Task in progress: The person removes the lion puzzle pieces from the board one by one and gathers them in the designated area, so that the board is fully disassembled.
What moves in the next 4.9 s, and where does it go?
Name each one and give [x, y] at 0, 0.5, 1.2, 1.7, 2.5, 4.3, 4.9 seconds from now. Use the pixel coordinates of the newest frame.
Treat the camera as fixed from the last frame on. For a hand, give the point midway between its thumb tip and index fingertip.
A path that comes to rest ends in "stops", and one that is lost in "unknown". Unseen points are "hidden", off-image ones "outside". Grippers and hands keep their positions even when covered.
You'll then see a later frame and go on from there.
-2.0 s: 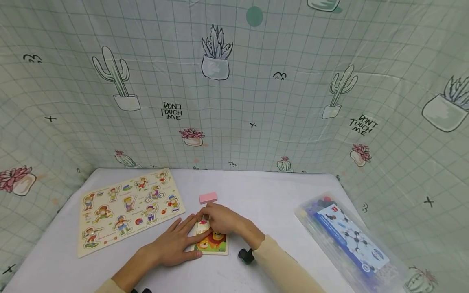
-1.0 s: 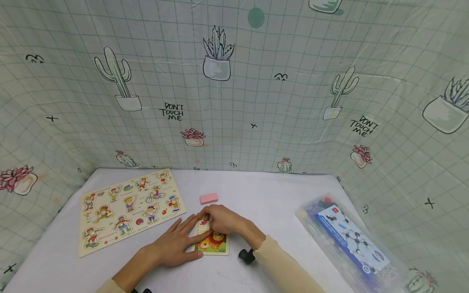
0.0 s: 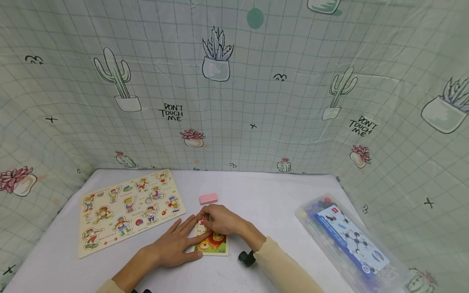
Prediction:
cream puzzle piece with red logo: [203, 225] [203, 224] [227, 221] [235, 228] stops
right hand: [205, 221] [204, 220] [229, 215] [238, 222] stops

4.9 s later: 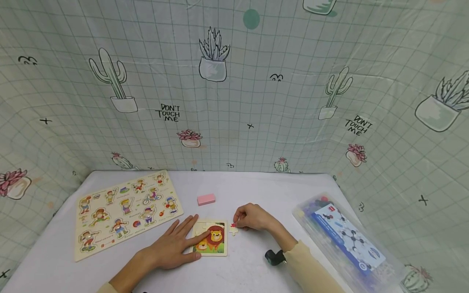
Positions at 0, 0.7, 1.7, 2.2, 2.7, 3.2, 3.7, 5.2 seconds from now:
right hand: [237, 223] [237, 224] [221, 222] [212, 225] stops

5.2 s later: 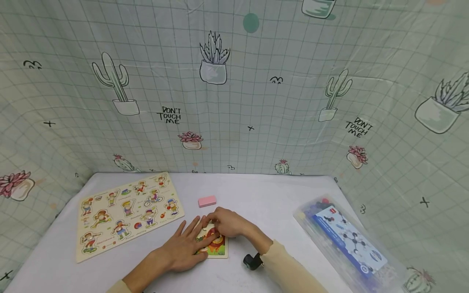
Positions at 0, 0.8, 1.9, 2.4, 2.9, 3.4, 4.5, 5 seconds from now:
puzzle piece with sky and lion mane: [210, 229] [210, 228] [211, 227] [224, 224] [242, 226] [246, 229] stops
right hand: [213, 225] [211, 222] [214, 223] [227, 218] [243, 221] [246, 224] stops

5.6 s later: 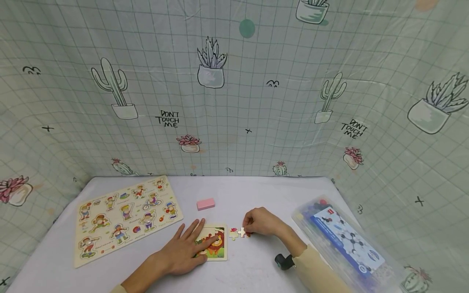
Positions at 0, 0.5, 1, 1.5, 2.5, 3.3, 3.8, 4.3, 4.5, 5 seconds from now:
right hand: [247, 228] [247, 227] [247, 227] [245, 232] [245, 231] [244, 231] [244, 231] [243, 230] [241, 228] [227, 229]

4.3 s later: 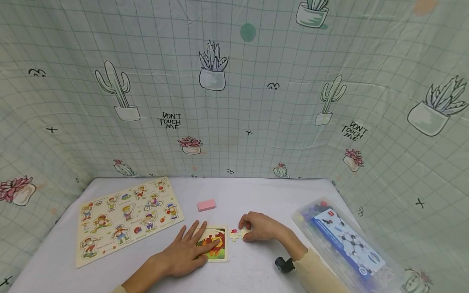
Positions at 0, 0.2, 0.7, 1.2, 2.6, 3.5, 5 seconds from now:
right hand: [243, 232] [241, 230] [228, 231] [221, 235] [220, 233] [220, 228] [226, 225]

